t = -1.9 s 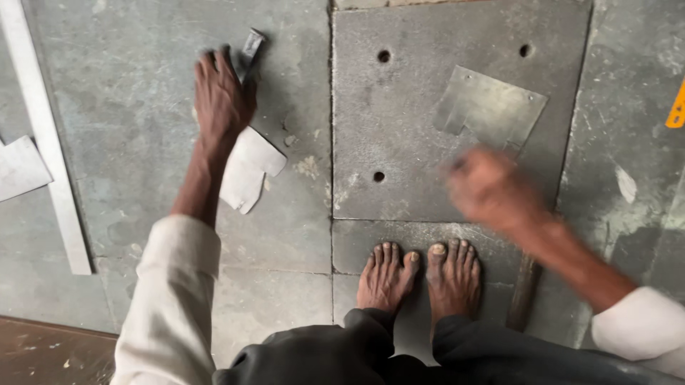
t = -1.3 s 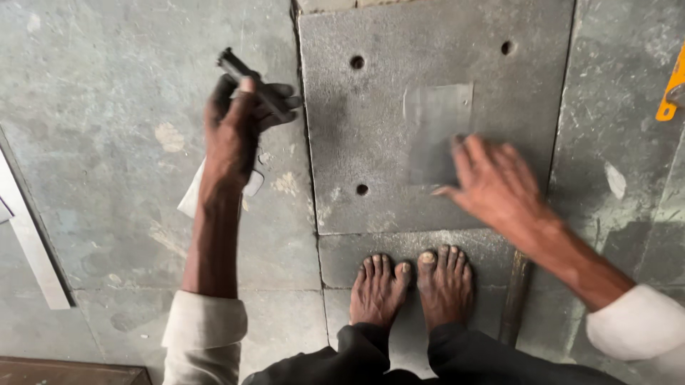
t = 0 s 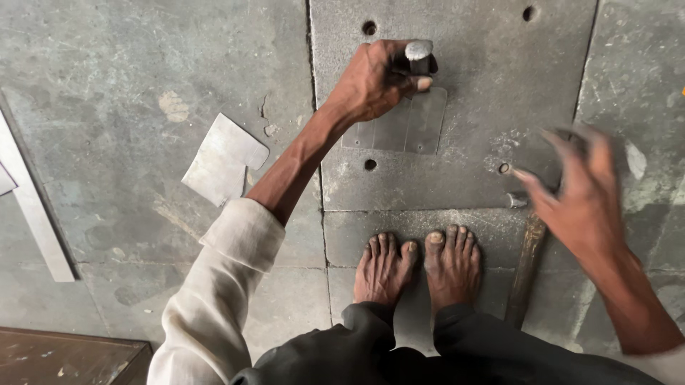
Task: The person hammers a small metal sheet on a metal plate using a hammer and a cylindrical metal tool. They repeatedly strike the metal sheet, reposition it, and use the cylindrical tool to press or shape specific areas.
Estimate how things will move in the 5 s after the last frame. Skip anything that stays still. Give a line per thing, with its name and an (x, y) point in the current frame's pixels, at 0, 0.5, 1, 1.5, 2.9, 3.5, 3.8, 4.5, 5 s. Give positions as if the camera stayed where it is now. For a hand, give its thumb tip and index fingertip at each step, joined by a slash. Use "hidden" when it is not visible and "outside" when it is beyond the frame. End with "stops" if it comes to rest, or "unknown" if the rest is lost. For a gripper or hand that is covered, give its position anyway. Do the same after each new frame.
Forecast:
dark steel chisel: (420, 61) (419, 59) (419, 64) (420, 77) (436, 71) (434, 61) (437, 72) (427, 99) (437, 62)
wooden-handled ball-peen hammer: (529, 251) (529, 251) (537, 249) (657, 195) (561, 215) (559, 200) (566, 195) (574, 187) (566, 216)
left hand: (424, 82)/(422, 55) (424, 86)/(414, 73) (425, 86)/(418, 70) (422, 94)/(419, 83) (429, 90)/(427, 70) (432, 84)/(421, 70) (435, 89)/(430, 63) (424, 101)/(426, 79) (438, 89)/(419, 75)
right hand: (517, 180)/(542, 133) (514, 271)/(552, 254) (523, 262)/(552, 253) (578, 210)/(600, 184) (550, 237)/(567, 233) (552, 226)/(572, 221) (558, 223)/(576, 212) (571, 209)/(599, 189) (556, 247)/(574, 240)

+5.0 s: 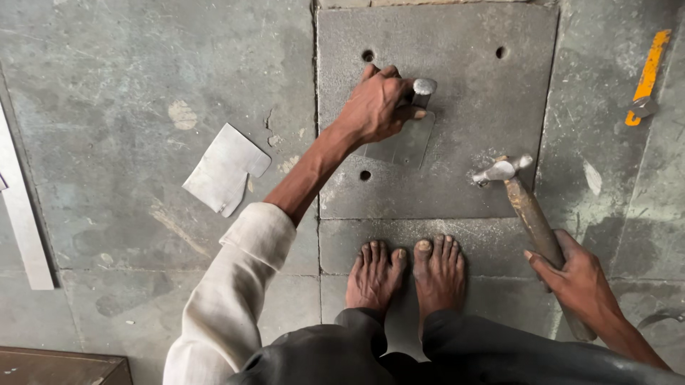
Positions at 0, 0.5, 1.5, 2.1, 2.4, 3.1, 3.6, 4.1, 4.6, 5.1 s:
dark steel chisel: (422, 95) (423, 100) (427, 98) (427, 100) (429, 99) (414, 102) (354, 118) (333, 146) (346, 124) (372, 164)
grey notched metal sheet with holes: (399, 142) (399, 142) (399, 142) (399, 142) (399, 142) (399, 142) (399, 142) (439, 97) (418, 108) (421, 105)
wooden-handled ball-peen hammer: (534, 225) (532, 212) (530, 237) (525, 222) (517, 223) (530, 208) (515, 229) (515, 229) (501, 225) (450, 160)
left hand: (423, 117)/(406, 106) (422, 117)/(417, 90) (428, 112)/(417, 99) (421, 114)/(418, 100) (423, 111)/(418, 100) (417, 110)/(409, 95) (368, 123)/(358, 120) (342, 142)/(339, 155) (361, 137)/(358, 130) (358, 165)/(356, 162)
right hand: (527, 257)/(542, 251) (529, 246)/(540, 237) (521, 268)/(531, 261) (519, 257)/(531, 253) (514, 259)/(526, 250) (528, 244)/(546, 228) (422, 215)/(425, 181) (416, 156)/(418, 108) (492, 245)/(519, 230) (464, 193)/(459, 162)

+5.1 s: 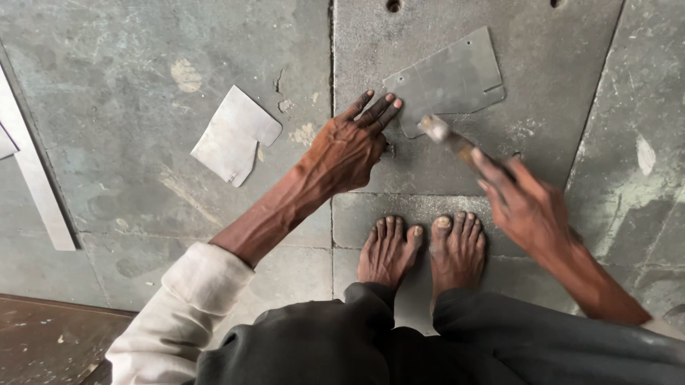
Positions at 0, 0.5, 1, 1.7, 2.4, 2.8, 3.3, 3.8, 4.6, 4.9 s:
dark steel chisel: (386, 149) (384, 105) (397, 90) (407, 92) (408, 99) (417, 123) (419, 98) (423, 106) (427, 94) (436, 100)
wooden-handled ball-peen hammer: (476, 160) (549, 156) (603, 204) (610, 203) (630, 145) (521, 160) (585, 190) (620, 125) outside (599, 131)
left hand: (371, 150)/(369, 146) (389, 117)/(395, 99) (416, 102)/(414, 93) (420, 109)/(410, 104) (417, 118)/(418, 103) (418, 133)/(420, 117) (424, 118)/(424, 95) (426, 122)/(423, 109) (432, 110)/(432, 87) (434, 115)/(434, 96)
right hand: (490, 187)/(487, 153) (545, 184)/(565, 154) (554, 206)/(583, 181) (534, 201)/(550, 184) (538, 232)/(558, 210) (547, 217)/(570, 188) (580, 247)/(600, 241) (559, 196)/(592, 168) (564, 224)/(587, 208) (539, 211)/(564, 188)

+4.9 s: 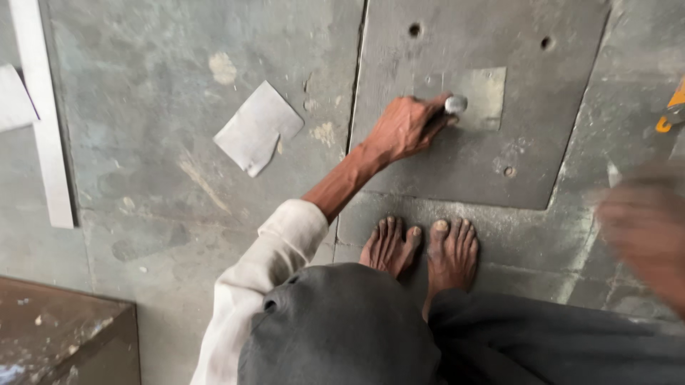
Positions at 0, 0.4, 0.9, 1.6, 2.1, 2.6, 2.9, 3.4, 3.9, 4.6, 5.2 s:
dark steel chisel: (449, 108) (396, 68) (379, 63) (442, 74) (443, 81) (390, 62) (377, 68) (403, 98) (412, 107) (296, 116) (296, 116)
grey notched metal sheet with holes: (466, 94) (466, 94) (457, 96) (460, 116) (460, 116) (460, 116) (460, 116) (460, 116) (460, 116) (460, 116) (458, 105)
wooden-handled ball-peen hammer: (581, 142) (520, 235) (497, 225) (491, 238) (517, 219) (551, 194) (552, 218) (545, 214) (502, 132) (541, 209) (538, 207)
left hand: (448, 120)/(448, 104) (401, 69)/(398, 74) (383, 76)/(374, 64) (433, 93)/(425, 84) (432, 100)/(428, 84) (396, 75)/(389, 68) (385, 85)/(377, 71) (411, 115)/(413, 92) (404, 113)/(413, 90) (377, 120)/(375, 108) (422, 101)/(407, 69)
right hand: (530, 211)/(550, 192) (548, 254)/(550, 233) (456, 153)/(457, 102) (484, 268)/(508, 250) (542, 227)/(557, 211) (539, 220)/(548, 215) (537, 234)/(536, 239) (529, 235)/(538, 238) (526, 163)/(540, 140) (528, 231)/(555, 236) (526, 228)/(550, 231)

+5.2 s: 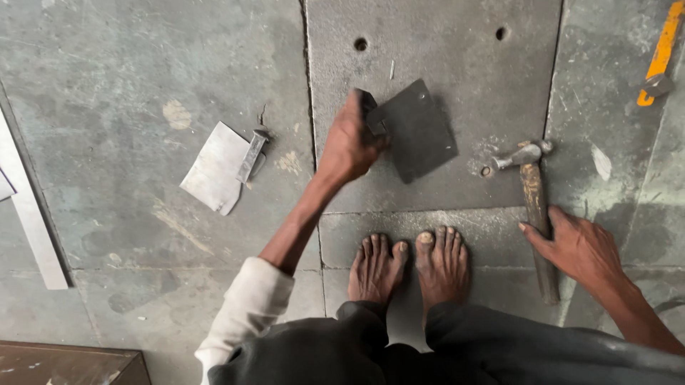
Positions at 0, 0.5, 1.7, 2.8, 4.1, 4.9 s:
grey notched metal sheet with holes: (414, 129) (412, 162) (385, 147) (382, 124) (389, 130) (387, 123)
wooden-handled ball-peen hammer: (536, 212) (539, 220) (516, 52) (460, 112) (453, 125) (502, 165)
left hand: (384, 124)/(361, 94) (397, 129)/(404, 111) (384, 197)/(370, 125) (389, 183)/(376, 90) (392, 178)/(378, 86) (388, 143)/(390, 61)
right hand: (528, 235)/(557, 235) (528, 238)/(556, 239) (502, 62)/(518, 36) (482, 150)/(472, 116) (480, 162)/(467, 127) (516, 206)/(514, 178)

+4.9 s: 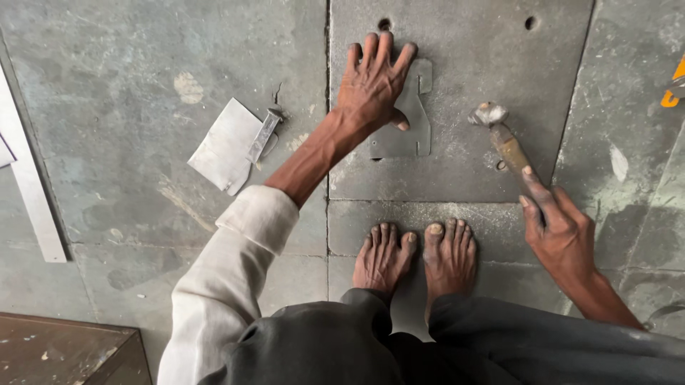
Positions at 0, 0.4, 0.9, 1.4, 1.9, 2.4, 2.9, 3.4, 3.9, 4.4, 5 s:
grey notched metal sheet with holes: (402, 111) (400, 123) (407, 87) (420, 75) (421, 66) (420, 66) (421, 67) (427, 75) (401, 127) (401, 121) (402, 97)
wooden-handled ball-peen hammer: (516, 158) (452, 212) (501, 201) (471, 144) (469, 140) (472, 122) (475, 135) (467, 182) (482, 135) (475, 122) (547, 195)
left hand: (400, 133)/(408, 48) (411, 109)/(401, 50) (375, 139)/(418, 116) (394, 135)/(412, 39) (395, 135)/(412, 40) (395, 133)/(412, 38) (392, 130)/(410, 42) (423, 83)/(421, 53) (401, 193)/(409, 145) (407, 170)/(416, 132) (314, 118)/(287, 88)
right hand: (527, 200)/(528, 171) (478, 247)/(469, 219) (512, 234)/(515, 201) (501, 182)/(489, 152) (500, 178)/(487, 149) (503, 165)/(489, 135) (502, 179)/(493, 154) (490, 220)/(486, 195) (509, 175)/(504, 140) (504, 158)/(494, 128) (560, 207)/(559, 186)

